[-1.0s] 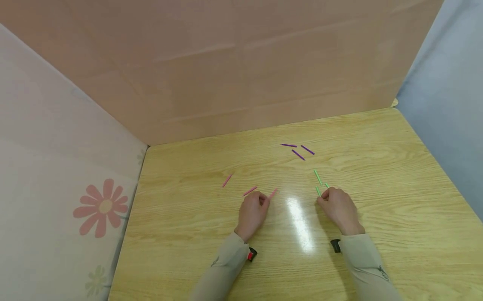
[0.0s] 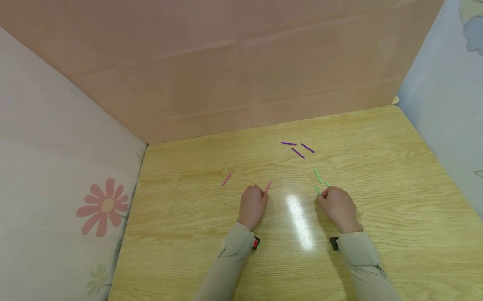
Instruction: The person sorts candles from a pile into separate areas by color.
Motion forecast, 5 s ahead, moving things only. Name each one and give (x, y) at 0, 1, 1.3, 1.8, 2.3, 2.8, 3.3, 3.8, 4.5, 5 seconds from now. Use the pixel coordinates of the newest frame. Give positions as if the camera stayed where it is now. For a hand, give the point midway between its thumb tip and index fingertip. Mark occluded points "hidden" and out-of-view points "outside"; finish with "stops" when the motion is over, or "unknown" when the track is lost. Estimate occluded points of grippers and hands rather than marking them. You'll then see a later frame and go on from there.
left hand: (268, 199) (268, 196) (264, 193) (248, 194) (248, 194) (250, 195) (250, 195) (249, 201) (254, 196) (258, 189)

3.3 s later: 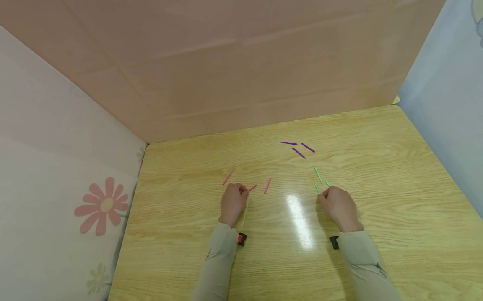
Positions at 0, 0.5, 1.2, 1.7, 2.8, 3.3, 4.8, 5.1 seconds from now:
pink candle: (251, 189) (251, 189) (252, 186) (256, 181) (274, 168) (276, 167) (278, 171) (278, 171)
left hand: (250, 194) (249, 201) (254, 195) (258, 188) (276, 175) (279, 176) stops

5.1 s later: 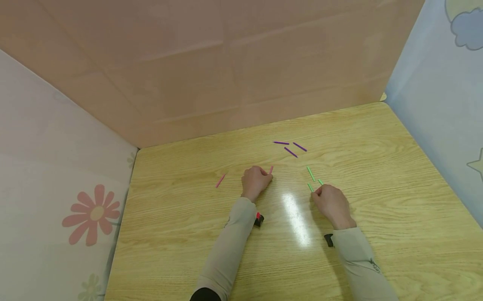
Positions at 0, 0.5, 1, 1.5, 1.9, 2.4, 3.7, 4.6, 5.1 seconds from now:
pink candle: (220, 181) (220, 181) (220, 181) (220, 181) (220, 181) (221, 179) (221, 179) (227, 178) (236, 177)
left hand: (274, 178) (267, 176) (238, 173) (222, 180) (222, 182) (222, 183) (225, 185) (230, 181) (240, 181)

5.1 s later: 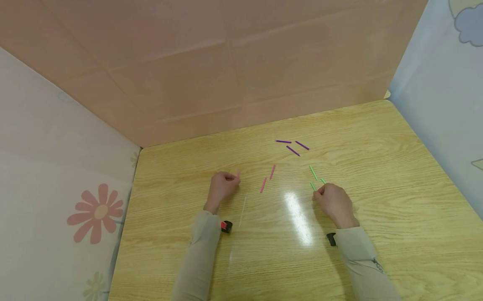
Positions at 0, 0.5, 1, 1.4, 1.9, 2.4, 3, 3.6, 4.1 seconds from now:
pink candle: (239, 176) (250, 179) (263, 186) (270, 185) (273, 186) (274, 187) (275, 186) (276, 186) hidden
left hand: (242, 180) (254, 186) (268, 191) (273, 194) (276, 196) stops

